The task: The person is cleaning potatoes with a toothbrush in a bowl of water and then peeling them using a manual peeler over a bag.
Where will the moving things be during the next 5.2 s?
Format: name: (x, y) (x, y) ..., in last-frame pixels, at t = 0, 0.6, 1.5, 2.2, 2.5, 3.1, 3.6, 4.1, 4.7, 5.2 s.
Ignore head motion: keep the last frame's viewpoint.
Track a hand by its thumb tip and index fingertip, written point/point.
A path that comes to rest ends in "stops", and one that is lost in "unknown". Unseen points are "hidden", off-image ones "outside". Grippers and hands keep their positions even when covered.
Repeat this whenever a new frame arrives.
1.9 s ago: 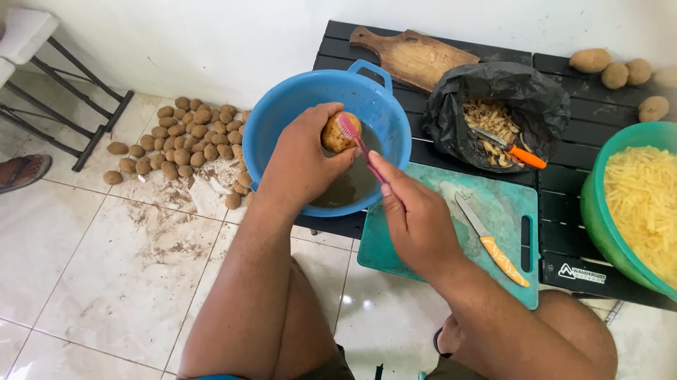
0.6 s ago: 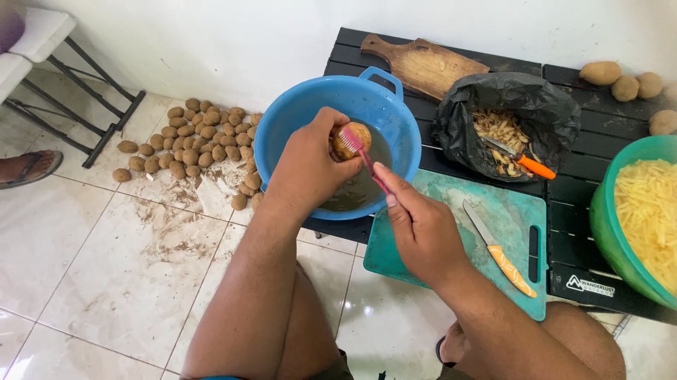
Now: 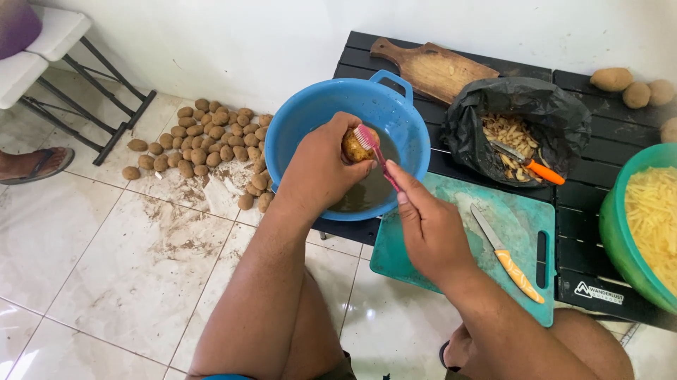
wet yellow-brown potato: (360, 144) (360, 142) (363, 146) (364, 147) (365, 147) (351, 138) (355, 143) (342, 138) (364, 148) (370, 153)
left hand: (368, 168)/(358, 126) (367, 167)/(358, 123) (371, 173)/(365, 126) (368, 173)/(362, 129) (364, 172)/(361, 128) (365, 160)/(345, 132) (374, 160)/(343, 139) (363, 157)/(327, 138) (385, 164)/(351, 143) (391, 169)/(359, 148)
right hand: (407, 195)/(387, 161) (417, 188)/(397, 154) (413, 191)/(393, 153) (415, 189)/(397, 152) (413, 194)/(394, 155) (408, 205)/(388, 168) (409, 193)/(392, 154) (402, 202)/(383, 166) (413, 190)/(396, 150) (414, 191)/(397, 152)

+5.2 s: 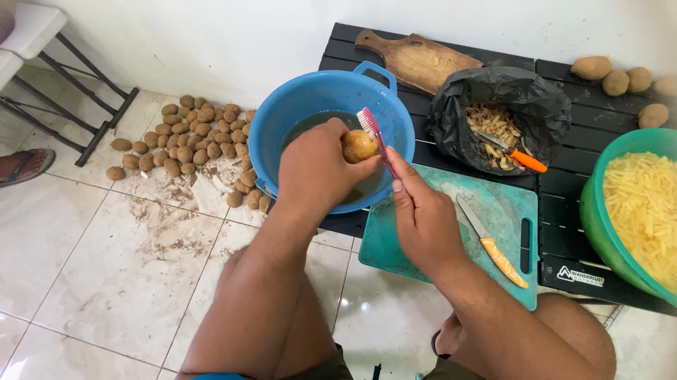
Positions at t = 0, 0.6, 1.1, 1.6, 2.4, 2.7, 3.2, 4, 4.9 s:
wet yellow-brown potato: (359, 146) (341, 131) (353, 141) (340, 131) (311, 110) (331, 120) (326, 124) (323, 128) (314, 118)
pink toothbrush: (384, 151) (380, 156) (386, 152) (379, 158) (375, 154) (391, 146) (367, 156) (369, 176) (376, 145)
left hand: (380, 162)/(347, 141) (358, 149)/(327, 127) (372, 158)/(342, 138) (356, 148)/(326, 129) (329, 118)/(308, 92) (348, 136)/(332, 94) (349, 140)/(327, 115) (346, 141)/(318, 123) (333, 133)/(308, 98)
right hand: (402, 183)/(385, 145) (397, 188)/(381, 149) (404, 186)/(388, 148) (397, 188)/(380, 152) (391, 157)/(379, 152) (412, 181)/(393, 142) (391, 190)/(369, 149) (393, 206)/(373, 170) (396, 172)/(383, 146)

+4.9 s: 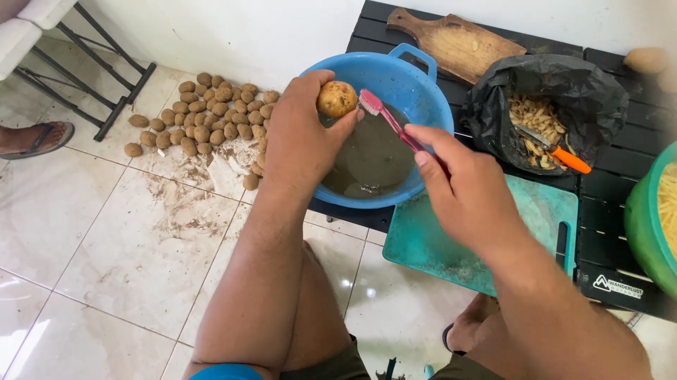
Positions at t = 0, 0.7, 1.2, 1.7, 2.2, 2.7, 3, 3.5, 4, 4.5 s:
wet yellow-brown potato: (336, 99) (359, 117) (361, 120) (343, 110) (349, 111) (367, 126) (373, 131) (377, 131) stops
pink toothbrush: (402, 131) (394, 133) (394, 143) (390, 155) (396, 149) (400, 145) (407, 156) (408, 167) (416, 160) (418, 155)
left hand: (355, 116)/(331, 76) (380, 131)/(355, 110) (380, 139)/(358, 111) (360, 128)/(336, 102) (365, 131)/(343, 103) (378, 149)/(363, 119) (382, 156)/(370, 120) (382, 157)/(375, 117) (383, 157)/(379, 117) (393, 155)/(379, 120)
right hand: (423, 161)/(409, 133) (409, 170)/(394, 131) (412, 179)/(399, 138) (410, 187)/(393, 146) (415, 183)/(398, 139) (417, 187)/(403, 140) (416, 190)/(408, 152) (414, 198)/(409, 129) (421, 176)/(414, 119) (423, 174)/(419, 118)

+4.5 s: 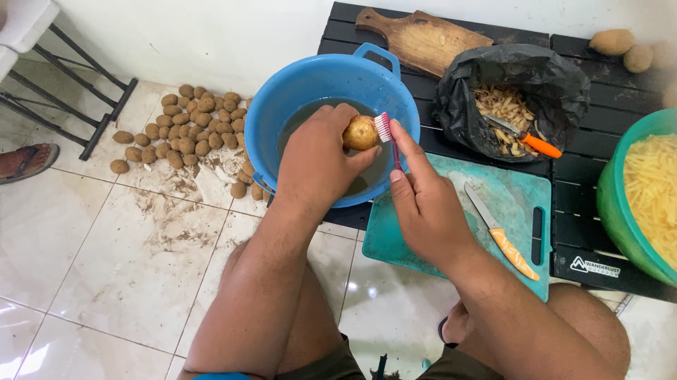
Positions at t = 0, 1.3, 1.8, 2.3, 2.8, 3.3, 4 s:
wet yellow-brown potato: (361, 133) (363, 136) (364, 135) (364, 134) (364, 133) (366, 136) (343, 117)
pink toothbrush: (395, 155) (392, 156) (392, 156) (397, 152) (398, 152) (398, 152) (414, 150)
left hand: (373, 156)/(357, 122) (381, 157)/(363, 127) (382, 157)/(363, 125) (384, 158)/(364, 123) (378, 158)/(366, 119) (372, 160)/(369, 116) (354, 138)/(342, 86)
right hand: (400, 173)/(393, 118) (399, 178)/(391, 122) (399, 176)/(394, 120) (402, 171)/(398, 118) (404, 171)/(399, 116) (402, 171)/(397, 116) (422, 190)/(411, 120)

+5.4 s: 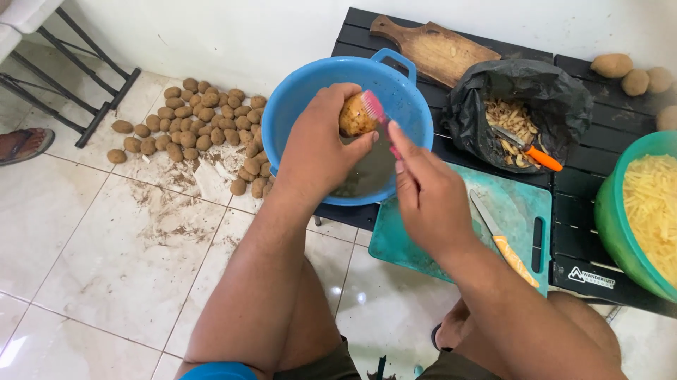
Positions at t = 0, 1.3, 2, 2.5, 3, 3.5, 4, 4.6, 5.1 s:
wet yellow-brown potato: (357, 115) (359, 124) (360, 124) (363, 118) (367, 122) (367, 120) (365, 122) (367, 119) (370, 110)
pink toothbrush: (391, 137) (392, 144) (394, 144) (396, 146) (404, 138) (408, 138) (405, 139) (410, 132) (412, 129)
left hand: (373, 140)/(356, 92) (371, 149)/(361, 99) (370, 149)/(362, 98) (371, 145)/(363, 94) (371, 147)/(373, 97) (370, 149)/(372, 96) (370, 150)/(371, 97) (375, 148)/(369, 95) (380, 127)/(371, 91)
right hand: (402, 165)/(389, 122) (405, 172)/(391, 127) (405, 173)/(393, 129) (412, 167)/(396, 126) (418, 166)/(401, 123) (424, 168)/(406, 129) (419, 168)/(403, 129) (424, 162)/(409, 123) (424, 159)/(411, 115)

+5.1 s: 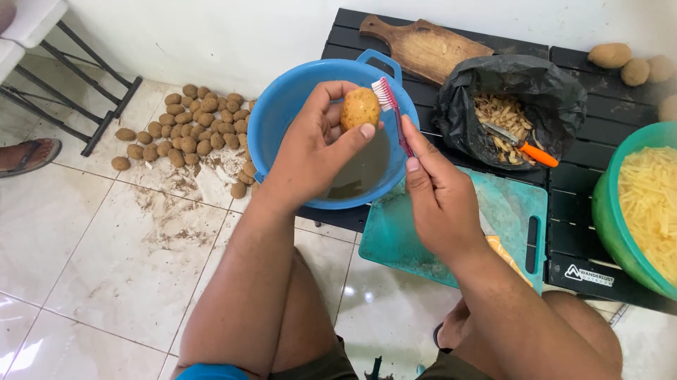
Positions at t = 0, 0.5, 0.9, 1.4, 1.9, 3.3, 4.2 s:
wet yellow-brown potato: (360, 110) (359, 99) (354, 94) (358, 97) (364, 102) (349, 99) (302, 86)
pink toothbrush: (402, 129) (398, 138) (390, 140) (393, 133) (399, 129) (390, 138) (369, 134)
left hand: (369, 126)/(360, 90) (333, 90)/(367, 96) (326, 83)/(367, 91) (332, 85)/(368, 94) (342, 93)/(369, 97) (357, 104)/(347, 92) (303, 98)/(290, 70)
right hand: (414, 159)/(400, 114) (411, 171)/(402, 121) (400, 174)/(392, 128) (401, 169)/(396, 125) (411, 162)/(402, 116) (405, 173)/(394, 129) (387, 148)/(369, 127)

